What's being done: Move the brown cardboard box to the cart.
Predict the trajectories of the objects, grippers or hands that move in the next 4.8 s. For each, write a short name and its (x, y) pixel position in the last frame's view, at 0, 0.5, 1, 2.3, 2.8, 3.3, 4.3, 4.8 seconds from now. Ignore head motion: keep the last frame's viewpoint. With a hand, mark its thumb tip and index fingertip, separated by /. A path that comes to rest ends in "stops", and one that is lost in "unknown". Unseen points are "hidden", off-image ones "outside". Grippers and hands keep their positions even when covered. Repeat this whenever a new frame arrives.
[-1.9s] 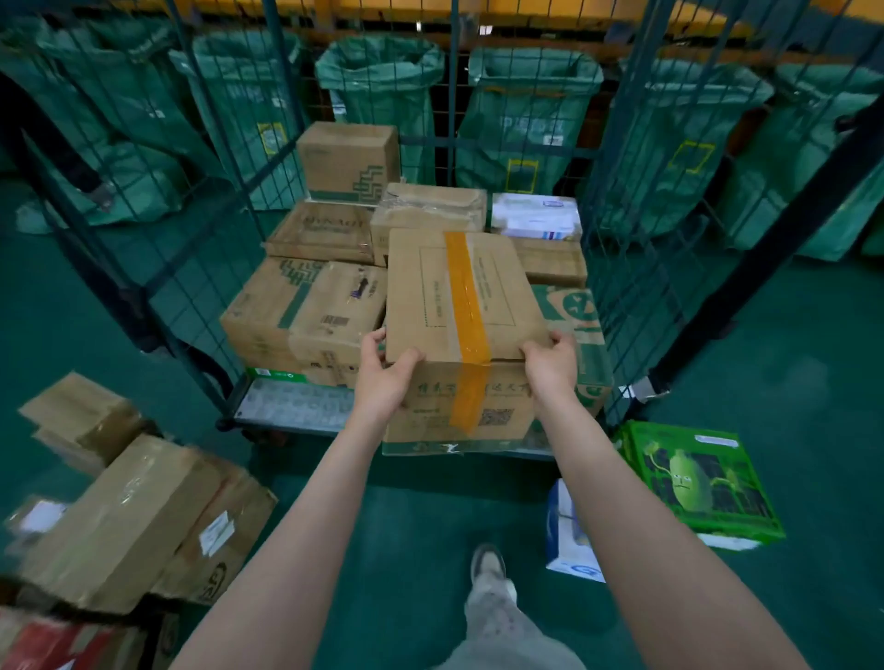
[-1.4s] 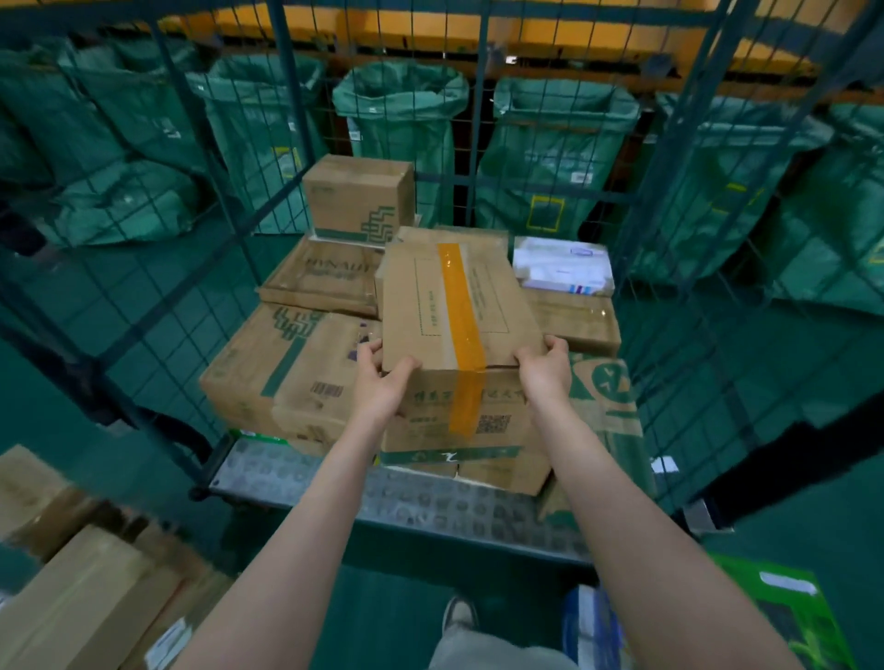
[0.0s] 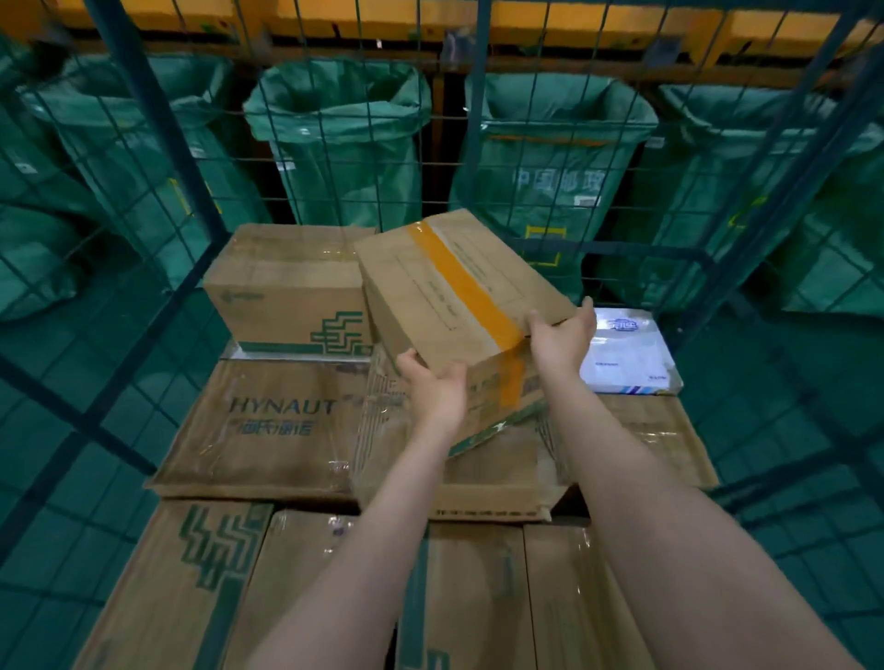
cardboard box with orange tape: (464, 321) (468, 294) (458, 297) (472, 295) (483, 313) (483, 313) (483, 313) hidden
left hand: (457, 360)/(418, 348) (453, 289)/(394, 310) (392, 257)/(345, 269) (418, 306)/(386, 298) (451, 369)/(459, 358) (467, 520)/(484, 505) unknown
right hand: (534, 310)/(591, 299) (508, 282)/(567, 266) (518, 278)/(526, 299) (546, 323)/(553, 313) (552, 366)/(542, 357) (620, 557)/(615, 542) unknown

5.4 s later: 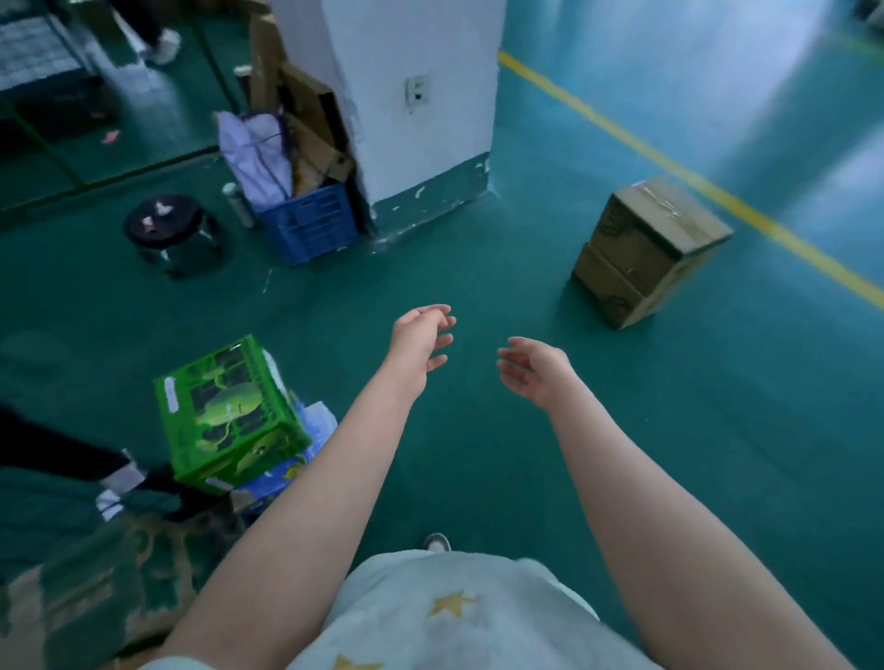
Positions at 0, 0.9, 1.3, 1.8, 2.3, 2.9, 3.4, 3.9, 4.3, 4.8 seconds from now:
clear-taped cardboard box with green top stripe: (660, 235) (660, 235) (660, 235) (660, 235) (660, 235) (651, 230) (638, 184) (590, 148) (543, 183) (467, 290)
left hand: (438, 326)/(451, 311) (690, 237)/(709, 227) (730, 221)/(744, 212) (734, 175)/(743, 170) (697, 213)/(693, 215) (680, 234)/(654, 245) (676, 194)/(651, 203) (646, 141)/(616, 165) (607, 176)/(578, 210) (545, 291)/(515, 348)
right hand: (512, 349)/(507, 345) (761, 299)/(755, 294) (801, 267)/(794, 259) (796, 198)/(790, 192) (745, 216)/(743, 221) (710, 225)/(711, 234) (708, 163)/(701, 169) (666, 100)/(652, 115) (613, 114)/(612, 130) (523, 197)/(528, 214)

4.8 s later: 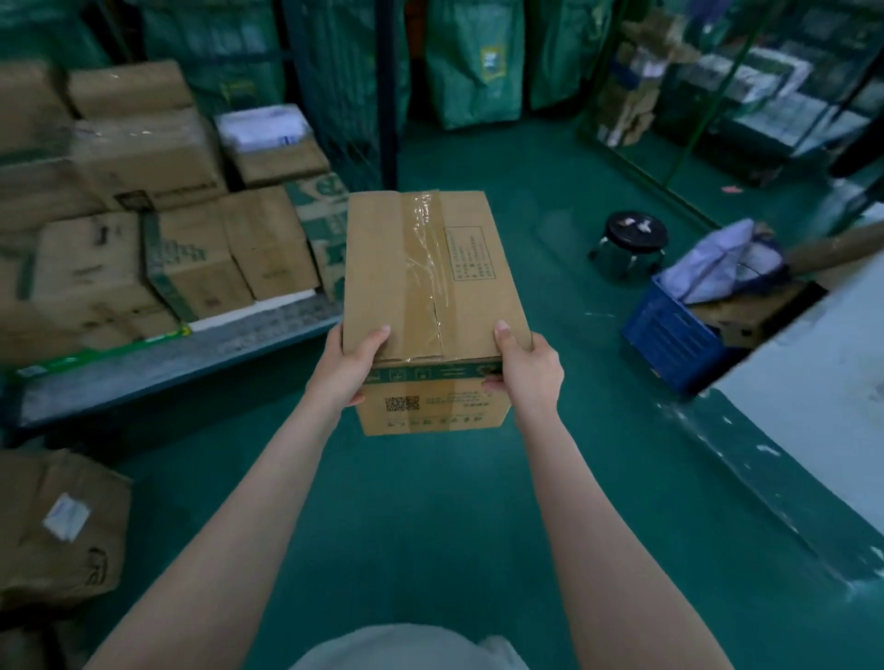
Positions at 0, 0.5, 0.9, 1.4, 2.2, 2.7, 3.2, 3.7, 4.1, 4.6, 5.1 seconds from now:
clear-taped cardboard box with green top stripe: (432, 311) (354, 233) (327, 177) (277, 136) (258, 107) (245, 94) (243, 81) (241, 68) (249, 79) stops
left hand: (382, 320)/(354, 319) (316, 232)/(288, 239) (298, 173)/(268, 187) (250, 124)/(230, 142) (235, 97)/(228, 110) (219, 86)/(214, 99) (217, 64)/(208, 79) (227, 61)/(197, 57) (222, 82)/(208, 79) (208, 76)/(195, 70) (208, 72)/(192, 66)
right hand: (503, 322)/(502, 345) (411, 211)/(417, 228) (380, 153)/(385, 169) (316, 109)/(324, 125) (287, 85)/(295, 96) (267, 75)/(273, 86) (262, 75)/(272, 85) (237, 87)/(232, 83) (273, 65)/(293, 71) (281, 73)/(298, 78) (285, 71)/(298, 74)

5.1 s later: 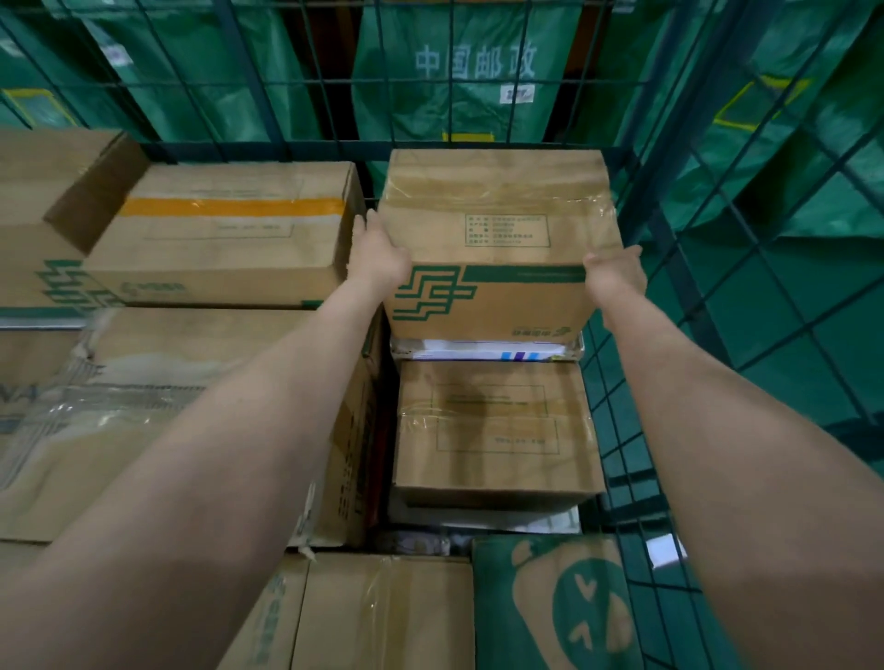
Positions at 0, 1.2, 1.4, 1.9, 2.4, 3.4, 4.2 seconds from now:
clear-taped cardboard box with green top stripe: (497, 246) (489, 290) (489, 290) (489, 290) (489, 290) (489, 290) hidden
left hand: (398, 245)/(367, 214) outside outside unknown
right hand: (598, 253)/(625, 254) outside outside unknown

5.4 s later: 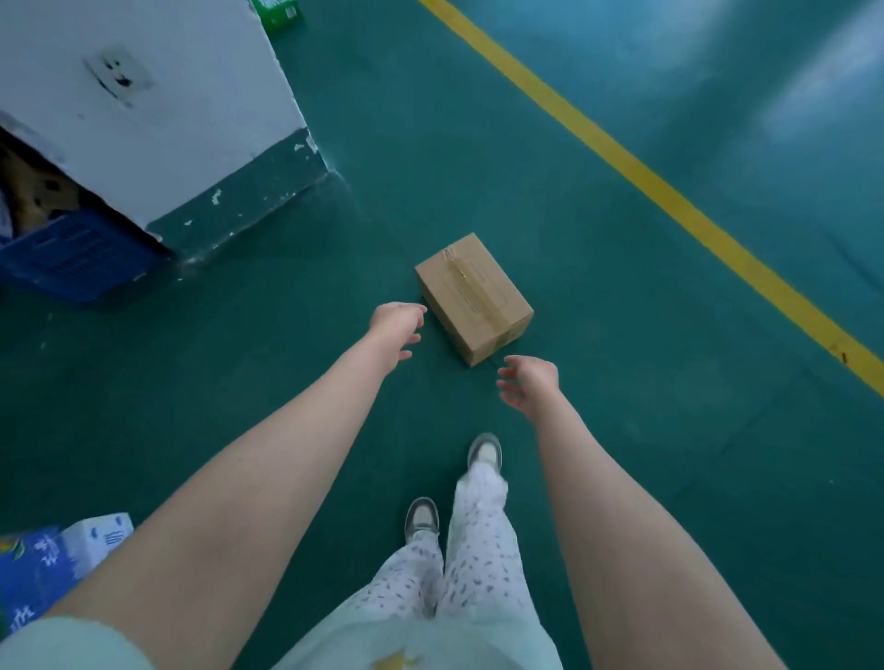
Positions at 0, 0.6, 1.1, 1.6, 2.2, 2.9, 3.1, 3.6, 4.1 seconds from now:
clear-taped cardboard box with green bottom stripe: (474, 298) (474, 298) (477, 296) (475, 284) (434, 204) (233, 285) (152, 382) outside outside
left hand: (413, 323)/(427, 309) (454, 272)/(462, 270) (439, 274)/(432, 256) (436, 248)/(424, 238) (376, 186)/(339, 179) (138, 346)/(65, 384) (31, 513)/outside outside outside
right hand: (510, 364)/(501, 363) (507, 321)/(502, 323) (482, 323)/(499, 342) (493, 308)/(507, 320) (501, 196)/(513, 204) (300, 183)/(311, 174) (189, 257)/(206, 244) outside outside

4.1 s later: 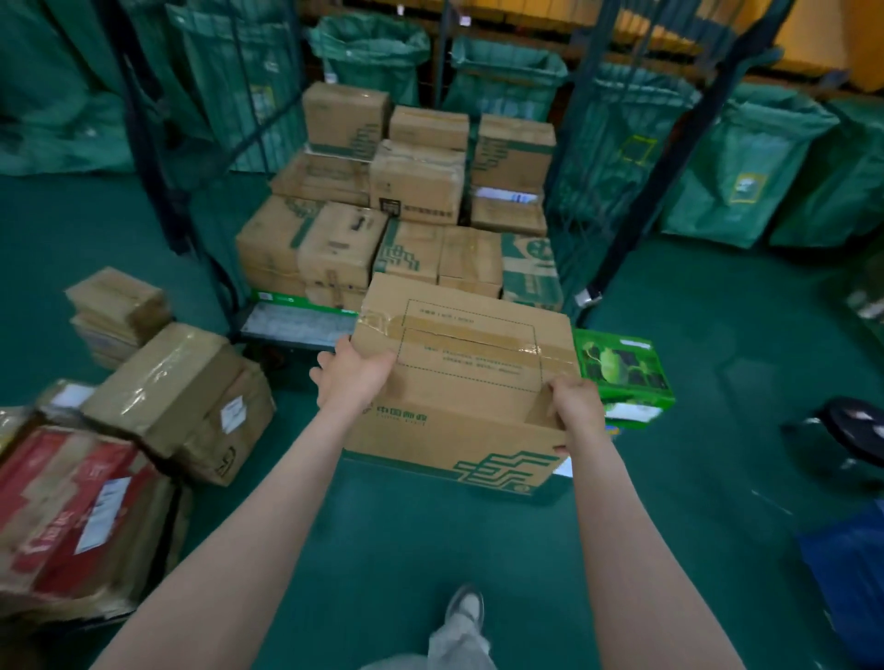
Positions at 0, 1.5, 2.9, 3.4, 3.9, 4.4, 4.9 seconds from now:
clear-taped cardboard box with green bottom stripe: (460, 383) (341, 205) (322, 168) (340, 173) stops
left hand: (388, 349)/(349, 335) (283, 147)/(258, 156) (280, 93)/(257, 99) (297, 107)/(282, 113) (299, 114)/(281, 112) (318, 108)/(318, 111) (371, 136)/(377, 140)
right hand: (553, 380)/(559, 389) (388, 161)/(403, 168) (356, 125)/(370, 134) (357, 125)/(372, 133) (360, 133)/(376, 134) (368, 128)/(377, 138) (406, 163)/(405, 169)

